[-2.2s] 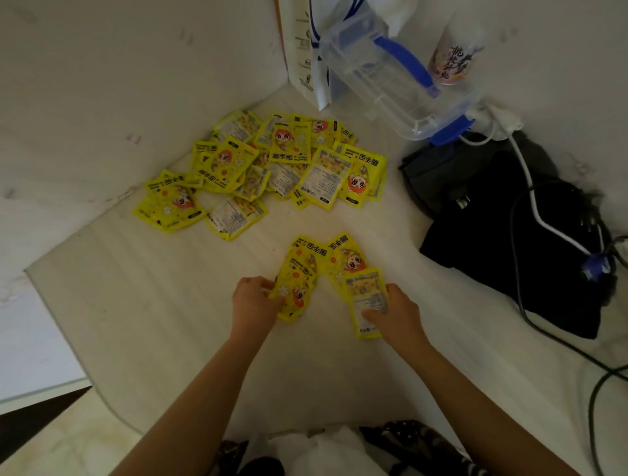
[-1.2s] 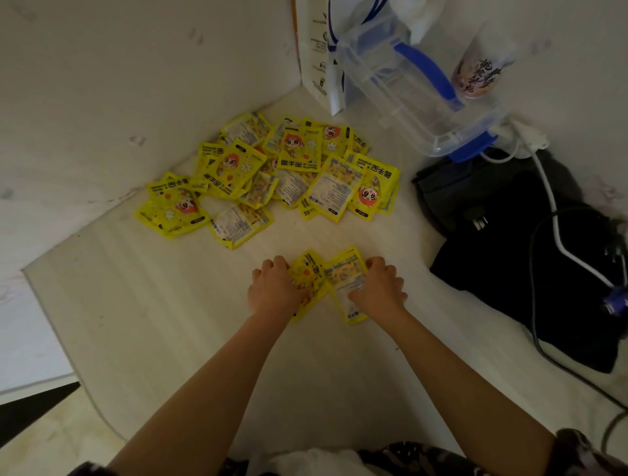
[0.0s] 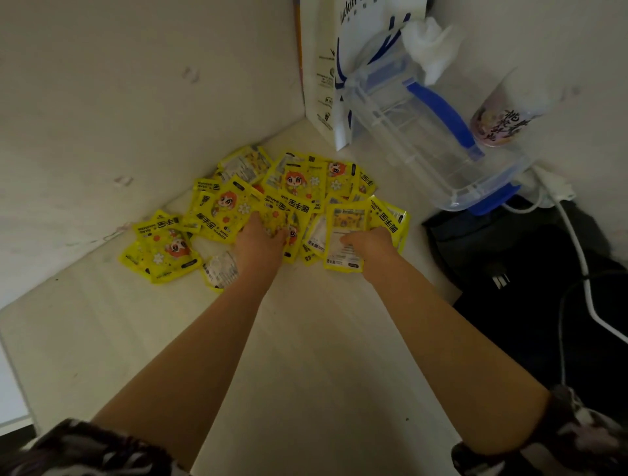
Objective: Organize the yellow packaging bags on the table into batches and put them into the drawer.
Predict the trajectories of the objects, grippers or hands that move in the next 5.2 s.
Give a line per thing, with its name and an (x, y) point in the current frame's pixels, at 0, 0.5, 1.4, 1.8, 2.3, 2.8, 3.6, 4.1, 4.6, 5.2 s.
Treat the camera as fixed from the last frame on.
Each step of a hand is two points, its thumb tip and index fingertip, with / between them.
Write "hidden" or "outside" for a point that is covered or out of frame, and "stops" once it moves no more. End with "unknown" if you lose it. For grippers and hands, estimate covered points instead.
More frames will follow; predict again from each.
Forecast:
stack of yellow packets: (277, 228) (283, 246) (299, 402) outside outside outside outside outside outside outside
stack of yellow packets, white label up: (346, 236) (356, 242) (378, 433) outside outside outside outside outside outside outside
left hand: (286, 227)/(265, 226) (292, 248)/(261, 227) (316, 428)/(304, 415) outside outside outside outside outside outside outside
right hand: (337, 242)/(354, 235) (353, 245)/(362, 234) (382, 450)/(392, 430) outside outside outside outside outside outside outside

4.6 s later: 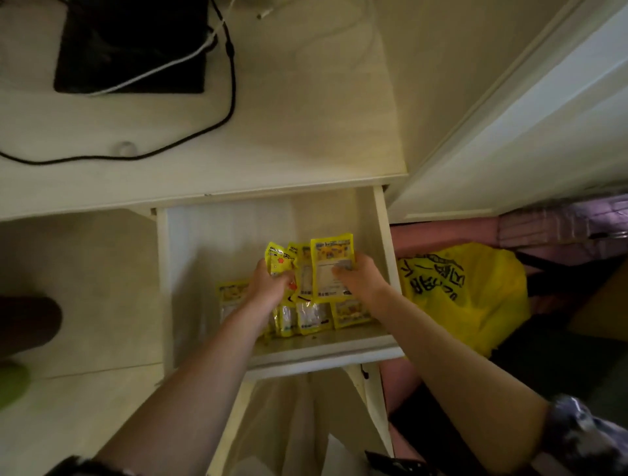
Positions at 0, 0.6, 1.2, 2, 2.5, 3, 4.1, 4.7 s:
stack of yellow packets: (283, 268) (304, 250) (304, 250) (304, 250) (304, 250) hidden hidden hidden
stack of yellow packets, white label up: (331, 267) (338, 251) (341, 253) (341, 253) hidden hidden hidden hidden
left hand: (291, 269)/(276, 263) (285, 262)/(278, 256) (245, 299)/(246, 288) outside/(48, 471) outside outside outside outside
right hand: (333, 268)/(333, 261) (353, 259)/(354, 258) (325, 285)/(331, 263) (78, 436)/(81, 399) outside outside outside outside

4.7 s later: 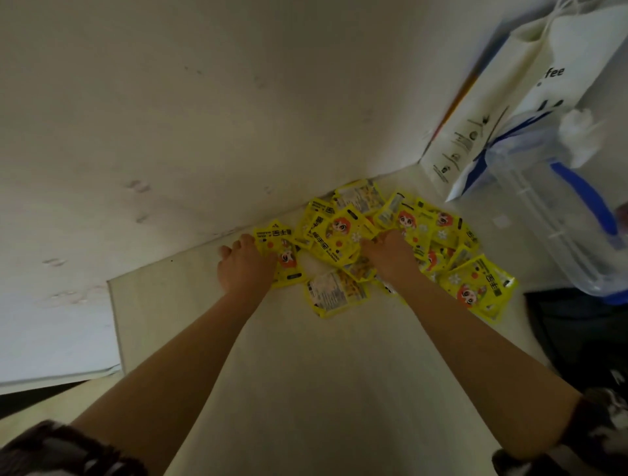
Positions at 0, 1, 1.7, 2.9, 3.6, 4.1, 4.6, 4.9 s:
bunch of yellow cartoon packets: (278, 255) (263, 272) (268, 255) (301, 272) (365, 196) (356, 206) (337, 212) (331, 250)
bunch of yellow cartoon packets: (341, 234) (355, 264) (330, 259) (409, 282) (424, 228) (427, 232) (455, 250) (449, 289)
left hand: (274, 249)/(251, 243) (268, 288)/(248, 271) (271, 256)/(254, 247) (311, 278)/(297, 266) (366, 209)/(357, 194) (361, 225)/(345, 212) (351, 221)/(335, 209) (349, 263)/(337, 245)
right hand: (360, 239)/(369, 251) (353, 269)/(367, 252) (338, 259)/(341, 240) (404, 274)/(428, 260) (424, 223)/(435, 225) (422, 228)/(433, 225) (447, 248)/(455, 238) (445, 281)/(455, 268)

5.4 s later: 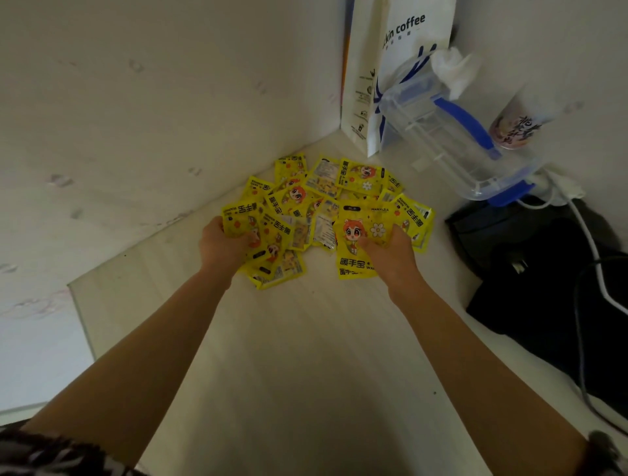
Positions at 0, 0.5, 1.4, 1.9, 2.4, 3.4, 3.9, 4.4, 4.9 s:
bunch of yellow cartoon packets: (251, 236) (236, 253) (247, 336) outside outside outside outside outside outside
bunch of yellow cartoon packets: (363, 240) (339, 247) (325, 337) outside outside outside outside outside outside
left hand: (257, 236)/(243, 222) (245, 250)/(236, 240) (255, 334)/(259, 317) outside/(339, 463) outside outside outside outside outside
right hand: (357, 232)/(369, 220) (331, 241)/(341, 230) (311, 343)/(314, 328) outside outside outside outside outside outside

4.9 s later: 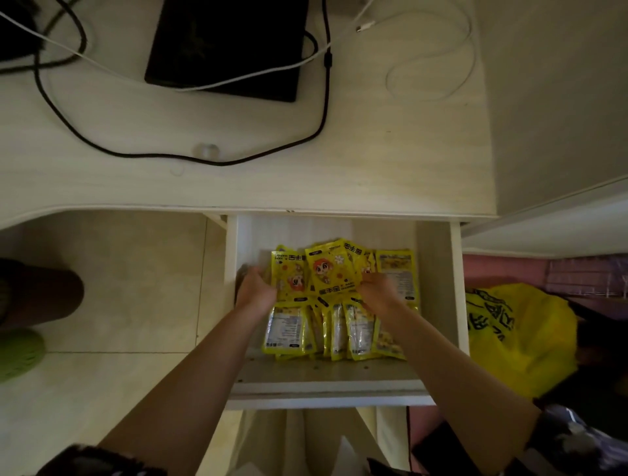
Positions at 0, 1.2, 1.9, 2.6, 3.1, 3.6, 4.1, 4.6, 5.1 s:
bunch of yellow cartoon packets: (289, 276) (275, 288) (275, 288) hidden hidden hidden hidden hidden hidden
left hand: (275, 284)/(266, 269) outside/(10, 473) outside outside outside outside outside outside outside
right hand: (367, 292)/(359, 286) (86, 440)/(91, 411) outside outside outside outside outside outside outside

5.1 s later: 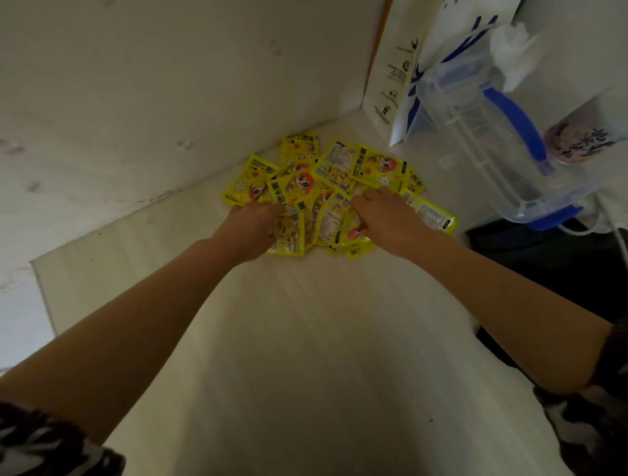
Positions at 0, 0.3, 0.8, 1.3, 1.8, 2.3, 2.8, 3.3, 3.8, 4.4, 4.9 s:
small stack of yellow packets, label up: (282, 232) (292, 234) (289, 240) (260, 217) (247, 180) (254, 192) (245, 264) (278, 354) (257, 424) outside outside
small stack of yellow cartoon packets: (357, 226) (345, 233) (345, 239) (363, 233) (408, 228) (408, 232) (414, 273) (396, 365) outside outside outside
left hand: (271, 234)/(282, 206) (282, 232)/(292, 206) (279, 245)/(281, 223) (266, 222)/(252, 187) (257, 186)/(247, 174) (257, 198)/(239, 186) (258, 268)/(244, 254) (287, 361)/(283, 348) (256, 442)/(260, 426) outside outside
right hand: (364, 225)/(358, 206) (350, 227)/(326, 204) (356, 226)/(328, 201) (358, 239)/(364, 210) (402, 232)/(420, 218) (403, 234)/(423, 217) (399, 270)/(421, 261) (383, 369)/(395, 346) outside/(353, 469) outside outside

